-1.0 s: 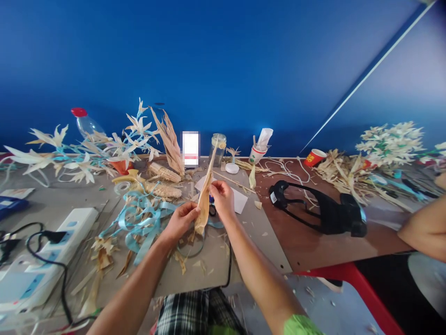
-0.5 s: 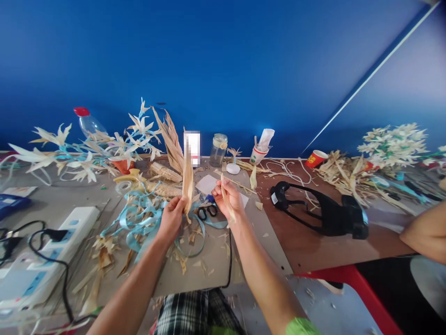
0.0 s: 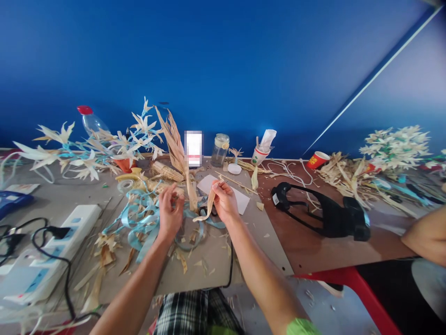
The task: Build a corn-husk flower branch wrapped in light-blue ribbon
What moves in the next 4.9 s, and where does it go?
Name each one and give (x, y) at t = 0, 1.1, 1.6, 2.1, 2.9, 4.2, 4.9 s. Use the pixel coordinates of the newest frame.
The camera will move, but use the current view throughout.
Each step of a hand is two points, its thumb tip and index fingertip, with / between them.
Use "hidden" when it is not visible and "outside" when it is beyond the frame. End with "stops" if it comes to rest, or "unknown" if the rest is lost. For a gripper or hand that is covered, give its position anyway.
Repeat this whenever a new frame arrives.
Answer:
narrow corn-husk strip: (210, 204) (213, 200) (217, 201) (199, 187) (186, 180) (198, 185) (194, 182)
blue hot glue gun: (216, 197) (216, 197) (216, 197) (216, 197) (216, 197) (220, 199) (230, 199)
right hand: (214, 186)/(217, 187) (223, 181)/(226, 192) (231, 178)/(233, 190) (208, 190)/(205, 189) (224, 181)/(220, 183) (223, 202)/(225, 186) (215, 195)/(213, 197)

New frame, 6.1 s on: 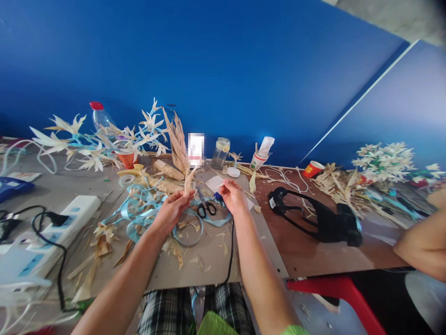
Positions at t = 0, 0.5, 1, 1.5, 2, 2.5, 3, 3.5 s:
narrow corn-husk strip: (188, 181) (183, 174) (178, 171) (167, 171) (171, 171) (177, 175) (175, 174) (178, 178)
wide corn-husk leaf: (193, 180) (193, 180) (193, 180) (193, 180) (191, 180) (207, 180) (206, 182) (205, 185)
left hand: (190, 194)/(187, 198) (185, 190)/(183, 193) (181, 189)/(178, 191) (172, 187)/(170, 190) (175, 189)/(173, 192) (179, 190)/(179, 192) (179, 190)/(177, 193) (181, 193)/(178, 194)
right hand: (226, 180)/(225, 183) (222, 187)/(220, 179) (203, 209)/(206, 203) (200, 196)/(199, 190) (203, 190)/(199, 190) (215, 184)/(211, 191) (210, 191)/(210, 183) (188, 204)/(187, 197)

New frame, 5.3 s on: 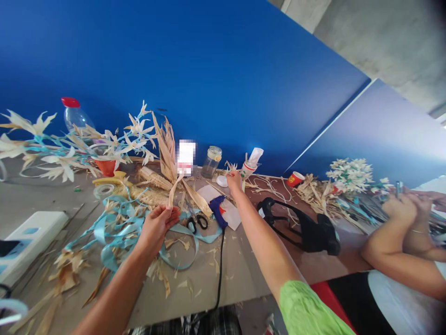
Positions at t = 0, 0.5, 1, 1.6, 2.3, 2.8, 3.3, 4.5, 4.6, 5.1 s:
narrow corn-husk strip: (172, 194) (173, 194) (174, 193) (173, 190) (177, 194) (177, 193) (181, 196) (199, 202) (202, 200) (205, 200)
black-handled scissors: (194, 221) (194, 221) (193, 223) (203, 208) (190, 220) (186, 222) (185, 223) (203, 209) (206, 208) (211, 203)
left hand: (174, 207)/(173, 210) (176, 208)/(173, 211) (176, 208)/(172, 212) (175, 206)/(171, 212) (177, 208)/(174, 215) (179, 207)/(173, 219) (182, 209)/(178, 215) (194, 219)/(189, 215) (195, 220)/(190, 219) (192, 221)/(191, 220)
right hand: (228, 173)/(227, 172) (201, 207)/(199, 205) (191, 224)/(197, 217) (201, 214)/(202, 206) (180, 224)/(178, 217) (179, 227)/(177, 218) (178, 227)/(177, 218) (194, 213)/(198, 202) (197, 210)/(201, 202) (203, 206)/(206, 200)

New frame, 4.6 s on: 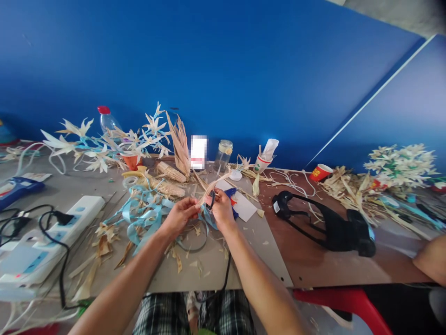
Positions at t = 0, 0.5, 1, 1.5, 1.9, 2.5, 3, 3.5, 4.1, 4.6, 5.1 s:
narrow corn-husk strip: (210, 189) (213, 189) (212, 188) (209, 189) (207, 191) (197, 190) (178, 181) (193, 188) (190, 190) (197, 199) (198, 198)
black-handled scissors: (213, 195) (218, 191) (216, 191) (212, 194) (211, 195) (224, 194) (196, 207) (200, 205) (201, 205) (212, 193) (215, 192)
left hand: (202, 206)/(199, 206) (200, 206)/(200, 206) (197, 202)/(198, 205) (199, 203)/(199, 206) (200, 205)/(197, 207) (187, 196)/(183, 201) (178, 192)/(174, 199) (183, 194)/(180, 199) (183, 194)/(179, 199) (194, 200)/(191, 196) (194, 199)/(191, 196)
right hand: (205, 198)/(209, 191) (210, 194)/(214, 189) (208, 195)/(212, 189) (204, 198)/(209, 191) (204, 197)/(209, 191) (216, 194)/(226, 181) (194, 214)/(191, 204) (196, 212)/(195, 208) (198, 213)/(195, 209) (201, 201)/(204, 190) (203, 198)/(207, 189)

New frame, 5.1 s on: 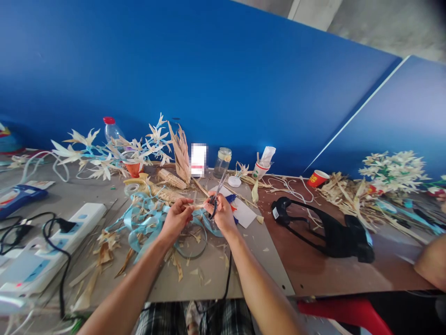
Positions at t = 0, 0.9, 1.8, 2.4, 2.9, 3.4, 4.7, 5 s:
narrow corn-husk strip: (199, 205) (189, 206) (186, 204) (187, 201) (186, 200) (178, 200) (180, 202) (177, 199)
black-handled scissors: (215, 198) (199, 207) (193, 215) (195, 214) (196, 212) (198, 212) (207, 203) (198, 214)
left hand: (195, 205)/(192, 203) (191, 203)/(193, 206) (190, 203)/(187, 206) (188, 202)/(188, 203) (186, 201)/(185, 204) (181, 198)/(179, 204) (183, 199)/(181, 204) (178, 197)/(176, 202)
right hand: (204, 205)/(208, 196) (197, 212)/(196, 203) (190, 222)/(188, 214) (189, 220)/(186, 215) (191, 218)/(188, 214) (191, 217)/(192, 213) (198, 211)/(202, 201) (191, 223)/(191, 213)

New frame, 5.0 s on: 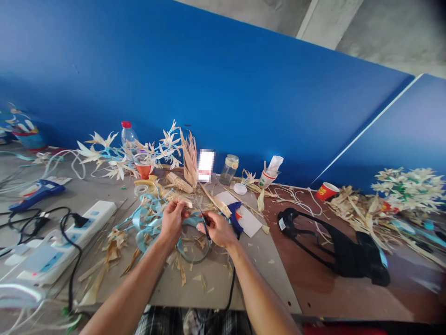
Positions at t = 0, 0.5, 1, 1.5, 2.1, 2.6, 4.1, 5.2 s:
right hand: (197, 227)/(198, 217) (194, 229)/(193, 224) (194, 225)/(195, 223) (195, 228)/(195, 223) (195, 226)/(196, 223) (196, 226)/(198, 223) (195, 230)/(194, 223) (194, 230)/(194, 225)

